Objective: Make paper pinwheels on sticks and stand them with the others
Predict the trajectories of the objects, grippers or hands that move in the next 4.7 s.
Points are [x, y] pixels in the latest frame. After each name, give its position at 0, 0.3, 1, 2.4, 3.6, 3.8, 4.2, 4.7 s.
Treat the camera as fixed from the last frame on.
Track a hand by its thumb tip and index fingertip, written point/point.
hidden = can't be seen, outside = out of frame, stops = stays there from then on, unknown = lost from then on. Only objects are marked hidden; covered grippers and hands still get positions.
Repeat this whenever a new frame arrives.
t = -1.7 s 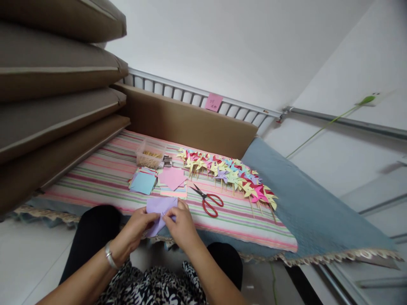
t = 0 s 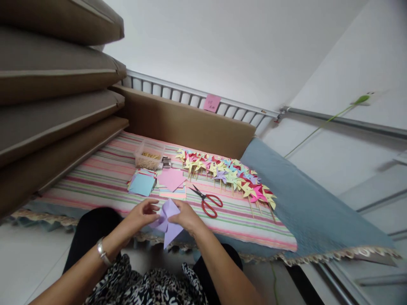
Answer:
purple paper pinwheel: [167, 222] [165, 211] [157, 211] [159, 214] [161, 232] [164, 232] [166, 222] [163, 220]
left hand: [159, 217]/[159, 206] [163, 216]/[165, 213] [158, 209]/[157, 209] [161, 215]/[161, 214] [162, 230]/[162, 230] [163, 232]/[165, 228] [164, 220]/[164, 215] [165, 218]/[166, 214]
right hand: [168, 221]/[165, 208] [167, 207]/[168, 197] [168, 207]/[168, 197] [164, 218]/[162, 218] [168, 233]/[160, 211] [167, 235]/[159, 216] [167, 221]/[166, 204] [164, 220]/[165, 205]

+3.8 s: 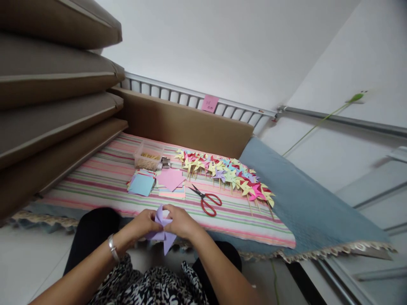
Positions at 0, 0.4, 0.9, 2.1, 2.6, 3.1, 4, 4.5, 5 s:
purple paper pinwheel: [163, 229] [165, 219] [162, 217] [161, 220] [161, 220] [158, 219] [152, 215] stops
left hand: [162, 228]/[164, 225] [162, 217]/[163, 212] [164, 215]/[165, 211] [163, 218]/[163, 216] [162, 218]/[161, 217] [160, 216]/[158, 215] [154, 211]/[153, 211] stops
right hand: [166, 231]/[158, 213] [166, 218]/[165, 202] [163, 217]/[164, 203] [164, 214]/[168, 218] [161, 218]/[164, 219] [161, 217]/[161, 215] [166, 225]/[163, 221] stops

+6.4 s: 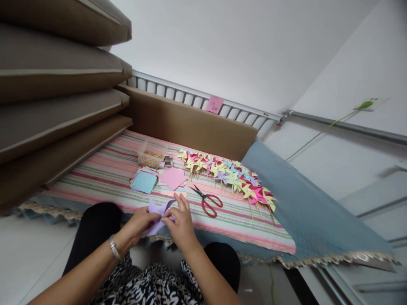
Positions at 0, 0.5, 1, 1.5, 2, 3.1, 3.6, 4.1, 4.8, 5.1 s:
purple paper pinwheel: [160, 216] [159, 217] [159, 217] [157, 212] [160, 218] [137, 144] [133, 147] [134, 148] [148, 155] [155, 159]
left hand: [162, 216]/[162, 213] [162, 217]/[163, 214] [163, 217]/[165, 212] [160, 212]/[161, 211] [163, 216]/[164, 215] [138, 148]/[138, 143] [133, 149]/[131, 146] [134, 150]/[132, 148] unknown
right hand: [165, 219]/[163, 218] [167, 217]/[164, 218] [166, 217]/[166, 217] [170, 210]/[173, 200] [163, 218]/[163, 220] [175, 175]/[172, 176] [164, 163]/[166, 162] [166, 166]/[168, 164] [174, 171]/[172, 171] [176, 183]/[173, 182]

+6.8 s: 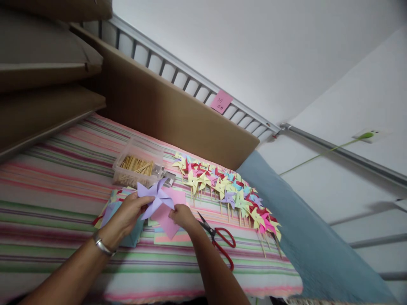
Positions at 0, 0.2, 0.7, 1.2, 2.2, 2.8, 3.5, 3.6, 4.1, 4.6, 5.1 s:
small metal pin: hidden hidden [169, 216] hidden hidden hidden [181, 202] [171, 205] [160, 203] stops
right hand: [170, 214]/[170, 217] [168, 210]/[170, 215] [177, 216]/[171, 215] [172, 216]/[167, 216] [171, 214]/[166, 210] [175, 208]/[169, 207] [183, 203]/[179, 204] [176, 206]/[172, 207] [164, 205]/[161, 205] stops

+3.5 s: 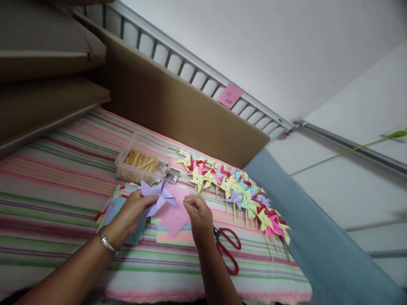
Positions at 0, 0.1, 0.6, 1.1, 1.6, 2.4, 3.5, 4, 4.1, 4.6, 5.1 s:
purple paper pinwheel: [159, 196] [161, 199] [161, 200] [161, 200] [160, 200] [160, 201] [163, 203] [163, 203] [163, 203] [162, 202] [160, 200]
small metal pin: [184, 201] [175, 204] [163, 202] [163, 202] [162, 202] [163, 201] [166, 203] [165, 204] [165, 204] [165, 202] hidden
left hand: [161, 196]/[161, 195] [162, 198]/[162, 197] [165, 201]/[165, 197] [165, 201]/[166, 196] [165, 200]/[166, 196] [163, 200]/[164, 198] [168, 203]/[170, 198] [168, 203]/[171, 201] [168, 203]/[170, 201] [166, 202]/[168, 202] [165, 202]/[168, 197]
right hand: [187, 202]/[183, 203] [179, 205]/[176, 206] [167, 204]/[163, 204] [167, 204]/[163, 205] [166, 205]/[163, 204] [166, 203]/[164, 206] [167, 202]/[170, 204] [167, 202]/[170, 205] [167, 202]/[169, 205] [166, 201]/[168, 204] [166, 205]/[168, 191]

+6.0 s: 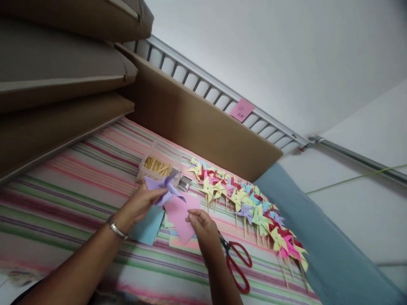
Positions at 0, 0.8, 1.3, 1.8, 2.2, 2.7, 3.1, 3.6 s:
purple paper pinwheel: [165, 189] [115, 166] [105, 153] [127, 169] outside hidden hidden hidden
thin wooden stick: hidden hidden hidden [172, 162] [218, 281] hidden hidden hidden
left hand: [170, 189]/[171, 183] [121, 172]/[118, 167] [112, 159]/[108, 155] [132, 174]/[130, 168] outside unknown
right hand: [190, 214]/[188, 213] [175, 172]/[170, 171] [147, 173]/[148, 170] [174, 163]/[171, 164] [227, 291]/[223, 296] unknown

